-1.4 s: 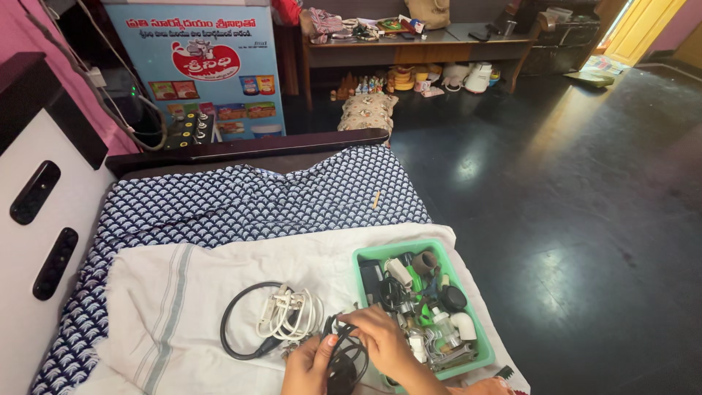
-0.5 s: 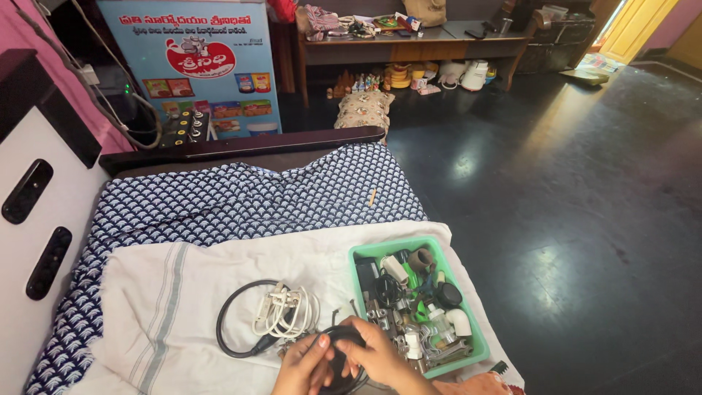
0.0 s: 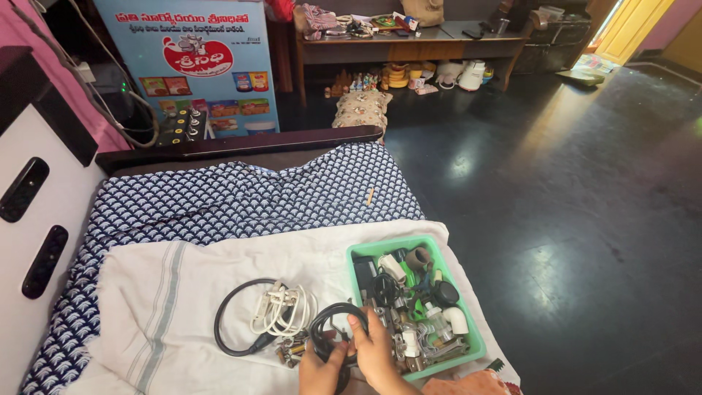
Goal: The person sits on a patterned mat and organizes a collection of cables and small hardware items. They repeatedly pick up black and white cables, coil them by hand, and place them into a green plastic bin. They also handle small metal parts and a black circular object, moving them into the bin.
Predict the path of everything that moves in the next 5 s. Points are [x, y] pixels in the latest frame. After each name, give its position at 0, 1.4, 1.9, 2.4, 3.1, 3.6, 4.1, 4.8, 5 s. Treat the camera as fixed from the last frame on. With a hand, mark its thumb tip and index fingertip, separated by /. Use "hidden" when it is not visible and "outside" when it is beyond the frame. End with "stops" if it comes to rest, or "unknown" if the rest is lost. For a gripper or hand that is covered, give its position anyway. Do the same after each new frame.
black USB cable: [338, 332] [333, 364] [328, 361] [313, 344] [306, 343] [324, 338] [335, 370] [330, 359] [339, 361]
left hand: [343, 345]/[329, 334] [328, 333]/[333, 355] [325, 333]/[327, 347] [298, 321]/[304, 342] [271, 327]/[283, 355] [290, 334]/[303, 359] [333, 340]/[317, 330] [309, 325]/[307, 345] [339, 346]/[312, 344]
right hand: [349, 318]/[351, 316] [333, 345]/[332, 336] [331, 341]/[327, 327] [347, 325]/[346, 315] [335, 340]/[327, 344] [331, 343]/[332, 328] [338, 358]/[338, 345] [331, 346]/[327, 337] [347, 350]/[346, 347]

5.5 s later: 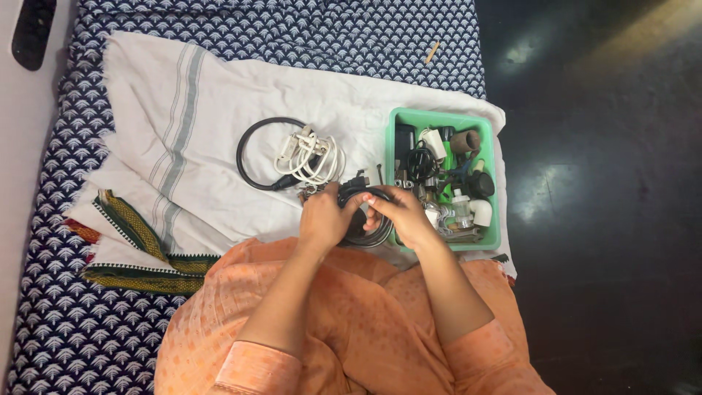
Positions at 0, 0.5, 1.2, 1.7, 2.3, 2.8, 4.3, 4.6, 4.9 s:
black USB cable: [362, 215] [362, 214] [367, 202] [363, 197] [375, 187] [369, 194] [355, 188] [359, 199] [358, 197]
left hand: [368, 195]/[339, 198] [343, 178]/[347, 195] [378, 209]/[345, 160] [357, 185]/[341, 161] [345, 174]/[335, 158] [367, 199]/[348, 173] [339, 176]/[331, 188] [348, 185]/[338, 196] [350, 185]/[340, 195]
right hand: [372, 199]/[365, 196] [380, 202]/[370, 188] [383, 199]/[380, 169] [398, 190]/[384, 164] [412, 177]/[402, 157] [405, 187]/[392, 162] [382, 187]/[384, 173] [371, 196]/[373, 190] [367, 196]/[373, 188]

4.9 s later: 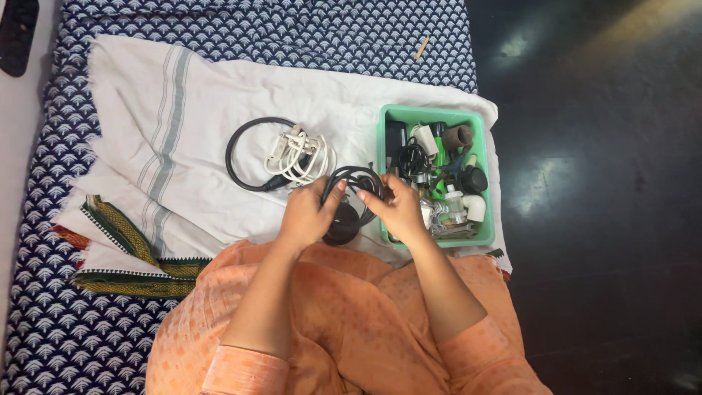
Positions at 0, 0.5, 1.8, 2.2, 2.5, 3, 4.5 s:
black USB cable: [352, 195] [353, 194] [359, 194] [368, 190] [361, 195] stops
left hand: [344, 183]/[334, 193] [346, 181]/[332, 188] [345, 191]/[337, 194] [355, 189]/[301, 155] [353, 193]/[337, 158] [332, 174]/[342, 178] [365, 197]/[331, 163]
right hand: [362, 194]/[368, 185] [371, 191]/[366, 183] [374, 194]/[383, 161] [393, 177]/[387, 169] [385, 180]/[378, 170] [365, 181]/[368, 162] [378, 185]/[377, 177]

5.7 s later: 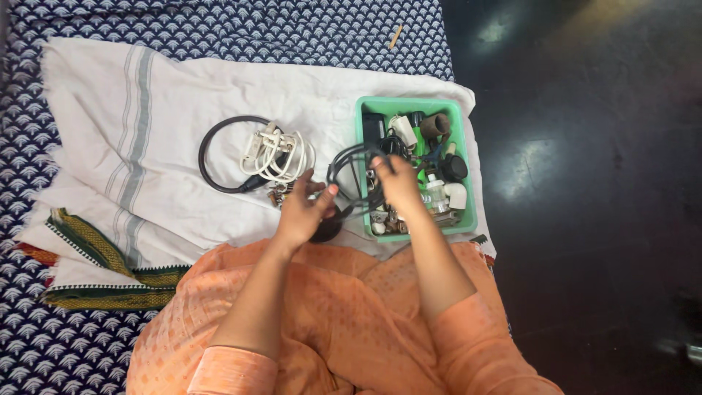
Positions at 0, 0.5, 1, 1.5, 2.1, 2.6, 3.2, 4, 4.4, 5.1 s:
black USB cable: [360, 179] [444, 116] [415, 133] [416, 141] [293, 171] [360, 143] [358, 173] [308, 163] [306, 158] [276, 185]
left hand: [332, 190]/[310, 175] [337, 189]/[315, 170] [338, 196]/[315, 174] [338, 196]/[316, 174] [287, 163]/[295, 152] [283, 163]/[258, 144] [331, 187]/[326, 176] [324, 177]/[321, 164] [285, 165]/[297, 159] [227, 168]/[234, 151]
right hand: [375, 160]/[375, 170] [455, 124]/[459, 122] [421, 137]/[435, 136] [426, 135]/[426, 130] [303, 212]/[310, 185] [458, 127]/[439, 129] [418, 133]/[405, 124] [343, 178]/[327, 170] [371, 163]/[381, 138] [346, 181]/[343, 187]

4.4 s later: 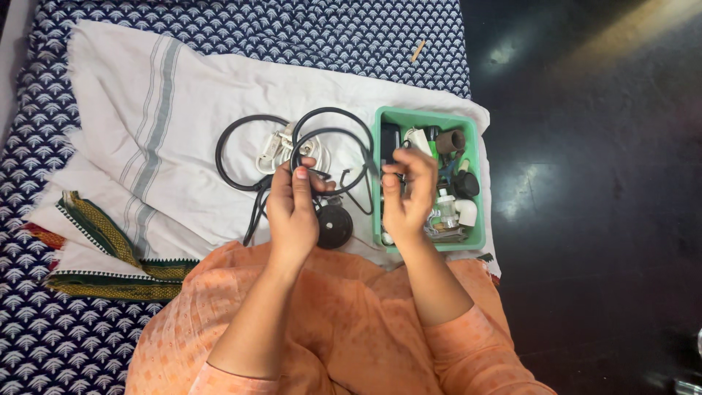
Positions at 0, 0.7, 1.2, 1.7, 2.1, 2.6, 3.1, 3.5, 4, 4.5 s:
black USB cable: [324, 162] [290, 186] [335, 206] [341, 217] [342, 210] [108, 178] [192, 165] [263, 173] [317, 201] [340, 210]
left hand: [301, 168]/[313, 163] [245, 166]/[252, 149] [298, 195]/[303, 160] [326, 195]/[340, 205] [313, 170]/[309, 205] [38, 181]/[51, 220] [91, 158]/[141, 193] [201, 150]/[236, 187] [305, 163]/[312, 190] [339, 209]/[337, 224]
right hand: [389, 173]/[402, 149] [358, 188]/[354, 193] [346, 210]/[345, 189] [356, 206]/[351, 192] [357, 207]/[358, 190] [388, 179]/[385, 187] [334, 229]/[333, 221] [332, 223]/[334, 215] [378, 192]/[366, 197] [399, 164]/[391, 162]

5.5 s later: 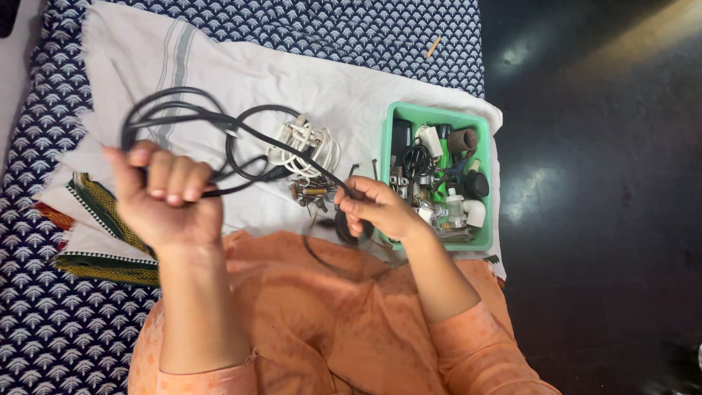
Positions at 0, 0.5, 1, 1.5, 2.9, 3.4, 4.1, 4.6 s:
black USB cable: [203, 143] [176, 148] [279, 197] [336, 207] [246, 158] [263, 160] [308, 184] [310, 180]
left hand: [97, 154]/[138, 176] [69, 177]/[120, 181] [282, 154]/[278, 156] [334, 195]/[337, 207] [175, 139]/[200, 151] [202, 132]/[232, 144] [323, 174]/[326, 186] [315, 172]/[326, 186]
right hand: [344, 207]/[340, 207] [315, 242]/[311, 197] [328, 228]/[325, 220] [391, 181]/[376, 167] [344, 206]/[322, 191] [345, 192]/[341, 192] [323, 227]/[322, 223] [324, 215]/[340, 216]

